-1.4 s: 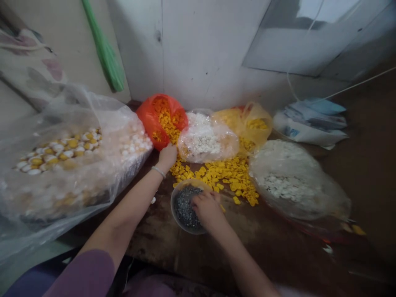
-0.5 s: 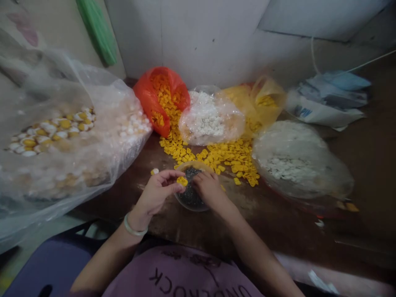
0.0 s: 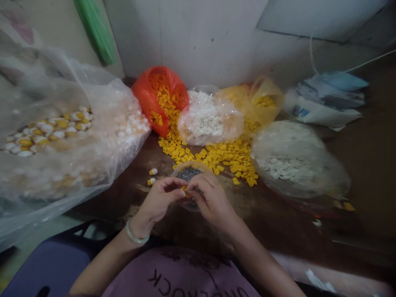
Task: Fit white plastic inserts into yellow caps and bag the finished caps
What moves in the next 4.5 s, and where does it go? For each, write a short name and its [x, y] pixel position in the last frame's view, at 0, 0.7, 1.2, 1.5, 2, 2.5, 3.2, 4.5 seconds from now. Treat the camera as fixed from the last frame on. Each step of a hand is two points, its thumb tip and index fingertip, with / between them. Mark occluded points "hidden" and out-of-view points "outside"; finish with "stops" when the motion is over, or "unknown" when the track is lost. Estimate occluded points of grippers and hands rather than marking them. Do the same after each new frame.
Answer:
yellow plastic cap: [184, 189] [187, 195] [189, 184] [197, 186] [201, 187] [197, 184] [199, 185] [191, 178]
small yellow plastic half-shell: hidden hidden [220, 189] [222, 182] [210, 183] [222, 191] stops
yellow plastic cap half: hidden hidden hidden hidden hidden hidden [229, 174] [192, 177]
left hand: [189, 194]/[186, 186] [187, 191]/[187, 188] [188, 185]/[188, 178] [196, 186]/[195, 179] [202, 188]/[198, 180] [197, 185]/[194, 179] [199, 185]/[197, 178] [194, 181]/[189, 176]
right hand: [190, 187]/[187, 192] [196, 189]/[180, 186] [225, 189]/[221, 184] [222, 184]/[221, 181] [214, 185]/[212, 181] [224, 176]/[218, 174] [233, 174]/[224, 171] [196, 177]/[198, 182]

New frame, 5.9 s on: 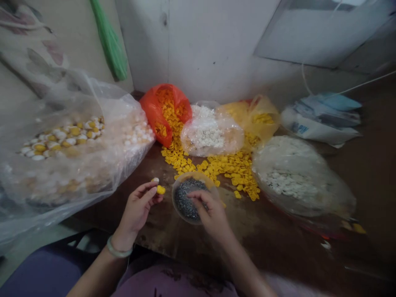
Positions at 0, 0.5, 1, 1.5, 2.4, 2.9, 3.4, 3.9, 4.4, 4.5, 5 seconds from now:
yellow plastic cap: [161, 190] [182, 197] [221, 211] [223, 213] [220, 218] [207, 206] [196, 197] [188, 185] [191, 192] [192, 193] [191, 199]
flat white plastic insert: hidden hidden [256, 181] [229, 208] [222, 204] [209, 208] [202, 196] [191, 183] hidden hidden hidden
rounded white plastic insert: hidden hidden hidden hidden hidden hidden hidden hidden [197, 191] [198, 193] [196, 200]
left hand: [157, 188]/[157, 182] [181, 197]/[179, 189] [226, 214]/[218, 204] [222, 216]/[224, 212] [212, 213]/[221, 218] [198, 211]/[211, 213] [197, 198]/[198, 195] [190, 186]/[187, 181] [196, 195]/[191, 188] [197, 197]/[192, 189] [197, 203]/[191, 196]
right hand: [195, 197]/[189, 197] [276, 186]/[271, 185] [260, 180]/[257, 182] [234, 211]/[230, 210] [225, 207]/[216, 197] [208, 211]/[203, 207] [207, 144]/[204, 143] [204, 142]/[205, 147] [199, 195]/[201, 196] [200, 197]/[202, 194] [201, 199]/[192, 199]

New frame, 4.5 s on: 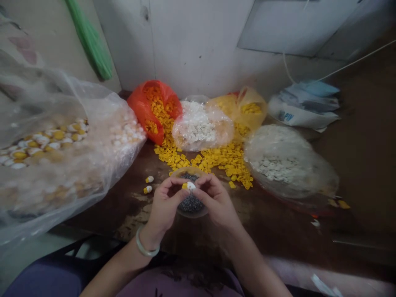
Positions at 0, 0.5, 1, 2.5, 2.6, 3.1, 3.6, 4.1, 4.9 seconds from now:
yellow plastic cap: hidden hidden hidden hidden hidden hidden hidden [170, 161] [192, 178]
left hand: [190, 190]/[185, 183] [191, 196]/[185, 190] [156, 182]/[158, 175] [95, 121]/[100, 122] [132, 135]/[137, 136] [178, 137]/[174, 134] [172, 164]/[174, 166] [170, 163]/[171, 159] [195, 179]/[191, 173]
right hand: [193, 189]/[196, 186] [195, 192]/[186, 192] [191, 195]/[185, 195] [184, 202]/[177, 205] [184, 202]/[177, 205] [183, 204]/[177, 207] [181, 209]/[178, 211] [184, 208]/[181, 210] [270, 171]/[268, 170]

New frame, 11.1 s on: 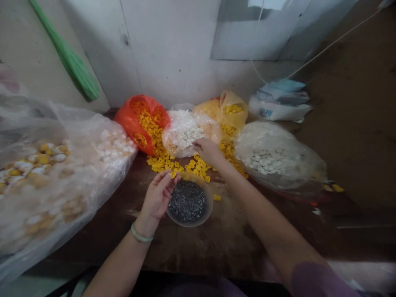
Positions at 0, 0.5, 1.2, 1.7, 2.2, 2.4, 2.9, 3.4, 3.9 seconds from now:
small yellow plastic half-shell: [217, 197] [217, 197] [217, 197] [217, 197] [217, 197] [217, 197] [214, 185] [205, 181] [226, 204]
yellow plastic cap: [173, 174] [170, 176] [176, 186] [185, 196] [185, 196] [184, 191] [187, 192] [185, 190] [184, 189]
left hand: [172, 175]/[169, 172] [168, 177]/[168, 172] [173, 185]/[176, 181] [184, 191]/[187, 191] [183, 191]/[185, 190] [181, 189]/[183, 186] [186, 192]/[186, 188] [184, 190]/[183, 187] [183, 189]/[183, 185]
right hand: [195, 147]/[191, 146] [192, 155]/[189, 156] [184, 195]/[181, 198] [188, 189]/[187, 192] [192, 192]/[179, 186] [218, 178]/[210, 170] [216, 189]/[215, 185] [206, 186]/[206, 186] [209, 175]/[206, 175]

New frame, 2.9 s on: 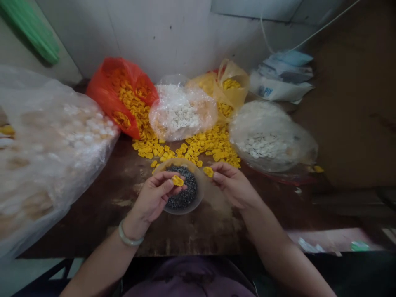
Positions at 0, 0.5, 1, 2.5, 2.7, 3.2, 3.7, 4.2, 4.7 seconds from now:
small yellow plastic half-shell: [208, 172] [198, 166] [218, 189] stops
yellow plastic cap: [178, 181] [175, 178] [174, 178] [172, 175] [173, 176] [168, 176] [168, 177] [169, 173] [177, 179]
left hand: [176, 181]/[176, 176] [174, 179]/[173, 175] [173, 178]/[173, 173] [172, 176]/[170, 174] [171, 176]/[170, 173] [173, 178]/[169, 170] [169, 179]/[169, 173] [172, 175]/[168, 167] [180, 181]/[176, 174]
right hand: [210, 175]/[209, 171] [199, 172]/[198, 172] [201, 158]/[198, 158] [174, 173]/[180, 172] [175, 173]/[180, 171] [173, 181]/[172, 177] [169, 176]/[167, 170] [257, 148]/[252, 148] [255, 144]/[255, 143]

